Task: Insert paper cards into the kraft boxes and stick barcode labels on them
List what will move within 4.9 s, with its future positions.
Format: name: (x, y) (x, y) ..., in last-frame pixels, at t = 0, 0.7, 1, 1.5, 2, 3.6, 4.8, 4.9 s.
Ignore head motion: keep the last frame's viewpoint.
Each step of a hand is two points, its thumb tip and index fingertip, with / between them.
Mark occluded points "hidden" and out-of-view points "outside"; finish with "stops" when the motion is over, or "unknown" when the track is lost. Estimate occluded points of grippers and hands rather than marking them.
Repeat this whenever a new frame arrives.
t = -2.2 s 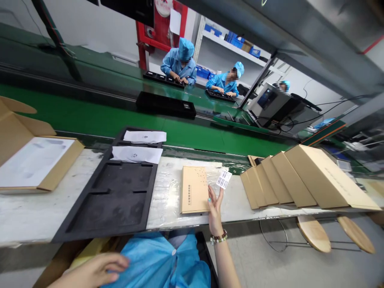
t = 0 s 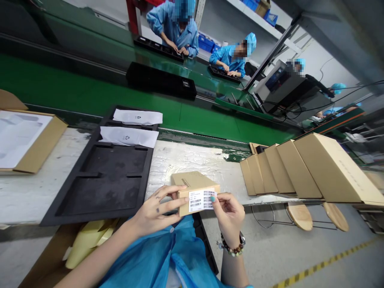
kraft box: (195, 189) (196, 189) (198, 189) (199, 189) (201, 190) (262, 185) (275, 195) (275, 195)
kraft box: (25, 141) (25, 141) (25, 141) (25, 141) (25, 141) hidden outside outside
left hand: (178, 208)/(187, 201) (178, 208)/(190, 204) (179, 208)/(191, 204) (178, 208)/(190, 205) (178, 209)/(190, 206) (224, 184)/(220, 165) (41, 139)/(29, 134) (46, 143)/(34, 142)
right hand: (214, 198)/(214, 201) (214, 198)/(213, 201) (213, 197)/(213, 200) (213, 197)/(212, 201) (212, 197)/(213, 202) (227, 195)/(237, 188) unknown

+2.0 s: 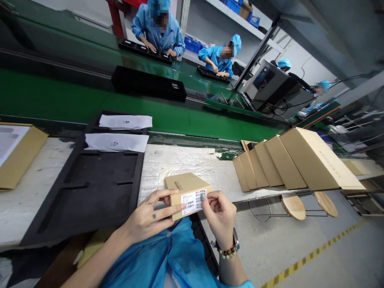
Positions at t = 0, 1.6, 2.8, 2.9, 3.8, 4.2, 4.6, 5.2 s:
kraft box: (188, 191) (254, 181) (251, 182) stops
kraft box: (16, 154) hidden outside outside (186, 164) stops
white paper card sleeve: (116, 142) (116, 142) (116, 142) (116, 142) (116, 142) (125, 144) (137, 155) (180, 195)
left hand: (171, 212)/(183, 208) (219, 183)/(214, 164) (17, 151)/(2, 147) (23, 155)/(9, 155) (183, 193)/(190, 181) (127, 143)/(126, 135) (137, 168)/(134, 151) (169, 197)/(165, 203)
right hand: (205, 197)/(206, 202) (222, 194)/(231, 186) unknown

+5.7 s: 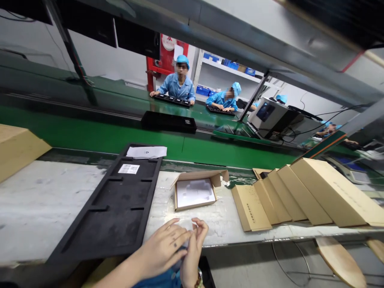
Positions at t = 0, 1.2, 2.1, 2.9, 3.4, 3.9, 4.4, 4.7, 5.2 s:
kraft box: (196, 192) (198, 193) (196, 191) (197, 201) (200, 188) stops
left hand: (181, 246)/(192, 236) (192, 204)/(185, 188) (182, 193)/(167, 179) (176, 221)/(183, 196) (181, 183)/(179, 173) (182, 188)/(182, 174) (179, 184)/(185, 175) (179, 180)/(183, 177) (179, 196)/(181, 189)
right hand: (193, 230)/(195, 223) (199, 191)/(193, 186) (220, 187)/(225, 177) (219, 214)/(215, 194) (223, 182)/(218, 191) (220, 188)/(223, 176) (218, 186)/(220, 175) (218, 185)/(221, 173) (213, 194)/(216, 184)

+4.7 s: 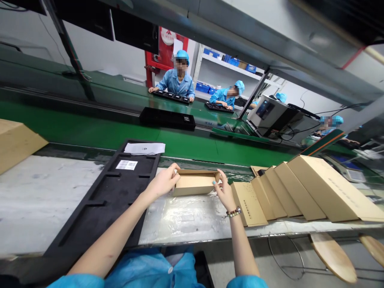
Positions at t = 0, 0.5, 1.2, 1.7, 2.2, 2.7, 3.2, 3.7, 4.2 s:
kraft box: (196, 182) (195, 184) (188, 194) stops
white barcode label: (127, 165) (127, 165) (127, 165) (128, 165) (178, 212) (178, 232) (177, 235) (179, 252) (177, 242)
left hand: (177, 176)/(181, 173) (176, 192)/(178, 186) (189, 204)/(193, 201) (143, 155)/(143, 153) (182, 210)/(176, 203) (182, 235)/(182, 223) (181, 237)/(181, 224) (177, 246)/(183, 241) (174, 239)/(173, 241)
right hand: (215, 182)/(219, 170) (211, 190)/(213, 180) (208, 197)/(205, 190) (208, 207)/(205, 200) (185, 217)/(186, 222) (187, 233)/(183, 236) (186, 234)/(184, 236) (178, 247)/(179, 249) (180, 246)/(176, 241)

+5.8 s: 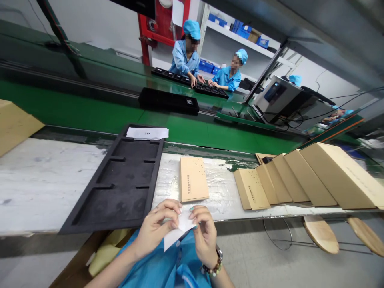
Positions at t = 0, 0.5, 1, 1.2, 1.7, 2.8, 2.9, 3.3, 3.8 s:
kraft box: (194, 178) (194, 178) (194, 178) (194, 178) (192, 202) (191, 205) stops
white barcode label: (187, 218) (214, 196) (221, 197) (215, 189) (220, 215) (195, 208) stops
right hand: (197, 224)/(193, 225) (222, 197)/(223, 194) (222, 194)/(225, 192) (217, 188)/(218, 186) (215, 218)/(215, 209) (208, 201)/(208, 202) stops

